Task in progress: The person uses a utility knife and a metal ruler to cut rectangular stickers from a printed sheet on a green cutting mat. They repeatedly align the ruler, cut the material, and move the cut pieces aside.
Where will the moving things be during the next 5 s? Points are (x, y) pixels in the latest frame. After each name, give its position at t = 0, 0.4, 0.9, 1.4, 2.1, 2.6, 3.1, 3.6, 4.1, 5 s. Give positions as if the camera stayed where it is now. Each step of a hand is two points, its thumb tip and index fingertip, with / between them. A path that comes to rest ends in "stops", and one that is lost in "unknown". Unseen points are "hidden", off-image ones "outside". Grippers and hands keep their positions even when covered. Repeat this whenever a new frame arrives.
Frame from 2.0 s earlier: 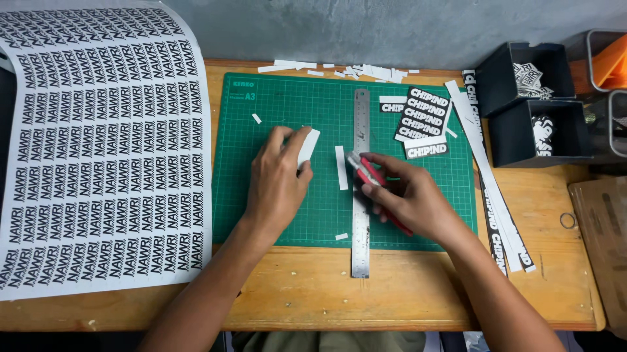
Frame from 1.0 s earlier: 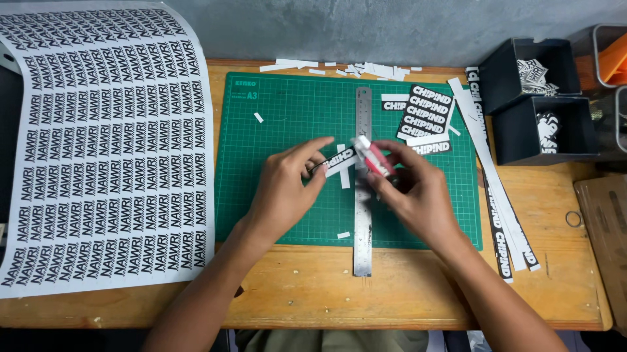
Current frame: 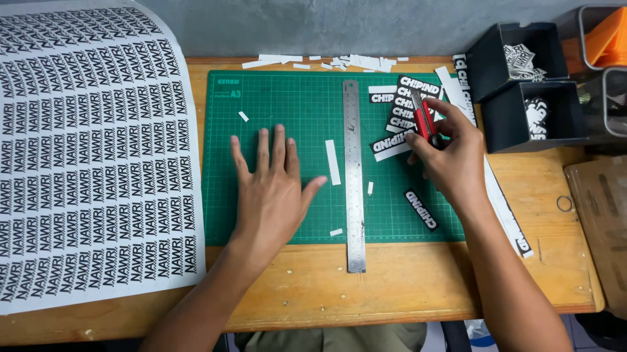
red utility knife: (423, 119) (407, 126) (410, 124) (405, 132) (388, 140) (382, 136) (379, 125) (404, 132) (383, 138) (394, 140)
CHIPIND sticker: (393, 146) (393, 146) (393, 146) (381, 158) (361, 167) (340, 168) (341, 165) (346, 166) (339, 160) (346, 171)
CHIPIND sticker: hidden hidden (388, 126) (388, 127) (350, 89) (350, 89) (383, 95) (422, 103) (415, 108) (415, 108)
CHIPIND sticker: (383, 95) (383, 95) (383, 95) (383, 95) (383, 95) (383, 95) (393, 97) (401, 98) stops
small sheet of five CHIPIND stickers: (412, 104) (415, 103) (413, 102) (414, 103) (412, 102) (412, 102) (420, 106) (448, 113) stops
white paper strip: (332, 162) (327, 162) (253, 128) stops
left hand: (325, 180)/(292, 145) (334, 194)/(330, 162) (350, 200)/(348, 155) (352, 202)/(346, 163) (355, 186)/(344, 142) (338, 170)/(328, 177) (334, 166)/(326, 171) (338, 168)/(330, 172) (332, 163)/(326, 168) (335, 170)/(339, 165)
right hand: (411, 139)/(426, 101) (399, 145)/(409, 112) (400, 143)/(409, 108) (394, 149)/(405, 108) (379, 167)/(382, 115) (375, 151)/(384, 125) (379, 143)/(389, 120) (404, 147)/(414, 129) (377, 156)/(388, 134) (367, 160)/(383, 130)

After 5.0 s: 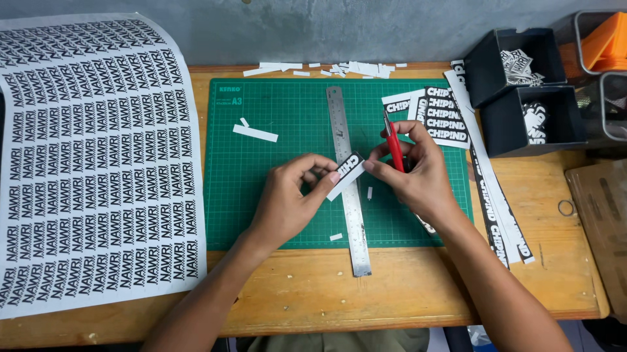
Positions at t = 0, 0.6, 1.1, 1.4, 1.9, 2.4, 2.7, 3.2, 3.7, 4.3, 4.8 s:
red utility knife: (394, 145) (397, 145) (393, 146) (386, 151) (384, 155) (356, 164) (359, 161) (359, 163) (359, 169) (369, 163) (375, 156)
metal ruler: (348, 181) (348, 181) (348, 181) (348, 181) (348, 181) (336, 180) stops
CHIPIND sticker: (345, 176) (363, 158) (365, 154) (366, 157) (365, 162) (345, 173) (343, 166) stops
left hand: (335, 175)/(339, 170) (333, 172)/(337, 153) (336, 188)/(335, 162) (334, 188)/(335, 161) (333, 189)/(334, 163) (337, 192)/(332, 161) (349, 204)/(332, 150) (364, 217)/(336, 142) (350, 217)/(337, 146) (352, 214)/(335, 142) (350, 220)/(336, 147)
right hand: (367, 165)/(383, 135) (380, 166)/(390, 139) (380, 166)/(392, 143) (375, 171)/(384, 145) (376, 173)/(377, 150) (358, 181)/(348, 157) (351, 176)/(355, 143) (349, 176)/(353, 148) (353, 180)/(354, 151) (357, 177)/(360, 153) (362, 170)/(361, 152)

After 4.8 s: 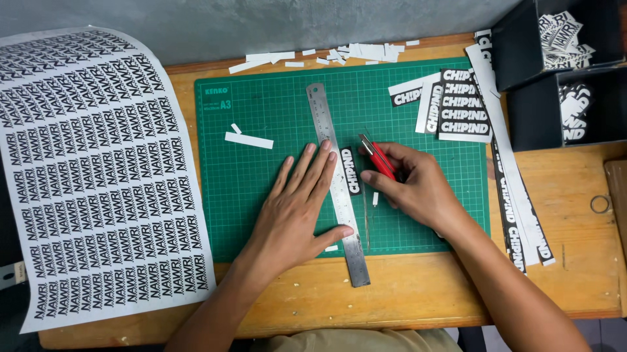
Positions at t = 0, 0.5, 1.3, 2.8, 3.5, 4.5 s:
red utility knife: (380, 160) (379, 160) (380, 160) (380, 161) (353, 170) (348, 177)
left hand: (354, 233)/(335, 156) (354, 226)/(339, 154) (359, 234)/(338, 152) (356, 221)/(340, 165) (344, 205)/(338, 175) (332, 197)/(336, 185)
right hand: (366, 178)/(364, 155) (363, 175)/(359, 156) (363, 175)/(360, 159) (362, 174)/(361, 158) (349, 185)/(351, 145) (353, 197)/(348, 160)

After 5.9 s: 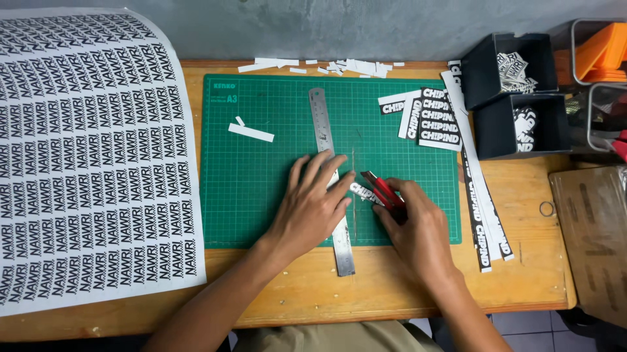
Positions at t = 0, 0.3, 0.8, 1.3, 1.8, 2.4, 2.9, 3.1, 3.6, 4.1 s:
red utility knife: (385, 192) (384, 191) (396, 189) (558, 155) (607, 122) (429, 204) (448, 214) (447, 233) (476, 212) (600, 175)
CHIPIND sticker: (366, 194) (364, 198) (366, 196) (475, 158) (521, 124) (521, 124) (521, 124) (521, 124) (521, 124) hidden
CHIPIND sticker: (411, 214) (411, 214) (411, 214) (411, 214) (411, 214) (411, 214) (411, 214) (410, 218) (440, 188) (541, 124)
left hand: (347, 198)/(353, 177) (347, 196)/(353, 183) (355, 194)/(359, 191) (473, 163)/(487, 140) (495, 146)/(503, 143) (367, 197)/(373, 171) (404, 225)/(406, 194) (408, 223)/(414, 199) (455, 193)/(468, 174) (547, 123)/(562, 93)
right hand: (376, 209)/(385, 183) (375, 210)/(384, 184) (383, 210)/(395, 184) (522, 160)/(561, 140) (572, 128)/(622, 108) (419, 220)/(429, 194) (440, 223)/(446, 202) (454, 237)/(450, 232) (484, 219)/(480, 209) (598, 172)/(603, 168)

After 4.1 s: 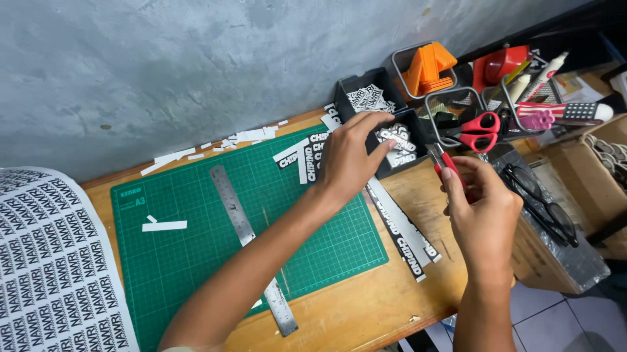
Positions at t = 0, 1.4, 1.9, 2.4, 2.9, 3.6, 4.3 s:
red utility knife: (449, 171) (290, 205) (274, 194) (270, 198) (279, 192) (273, 200) (267, 194)
CHIPIND sticker: (307, 164) (272, 215) (267, 219) (261, 220) (267, 216) (265, 223) (259, 215)
left hand: (394, 142)/(392, 116) (290, 266)/(272, 238) (270, 273)/(253, 244) (254, 265)/(230, 228) (223, 252)/(216, 216) (251, 264)/(232, 229) (258, 269)/(237, 225)
right hand: (446, 169)/(449, 164) (291, 223)/(293, 205) (268, 220)/(273, 198) (261, 219)/(269, 204) (270, 216)/(279, 201) (266, 224)/(274, 207) (258, 215)/(263, 195)

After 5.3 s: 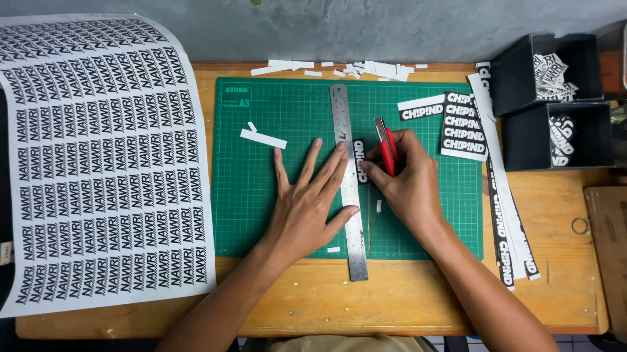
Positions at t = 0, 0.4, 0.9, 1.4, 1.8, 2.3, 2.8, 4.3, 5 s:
red utility knife: (386, 147) (383, 150) (390, 154) (393, 153) (393, 153) (399, 162) (365, 160) (391, 110) (393, 91)
left hand: (359, 208)/(349, 154) (360, 204)/(349, 151) (361, 204)/(350, 150) (361, 204)/(350, 150) (361, 203)/(350, 149) (363, 205)/(351, 164) (357, 207)/(350, 172) (358, 141)/(346, 89) (367, 116)/(362, 80)
right hand: (364, 169)/(379, 147) (365, 171)/(380, 148) (370, 176)/(385, 154) (374, 173)/(387, 153) (373, 173)/(387, 154) (389, 175)/(389, 142) (365, 179)/(369, 143) (393, 120)/(392, 102) (393, 104)/(392, 80)

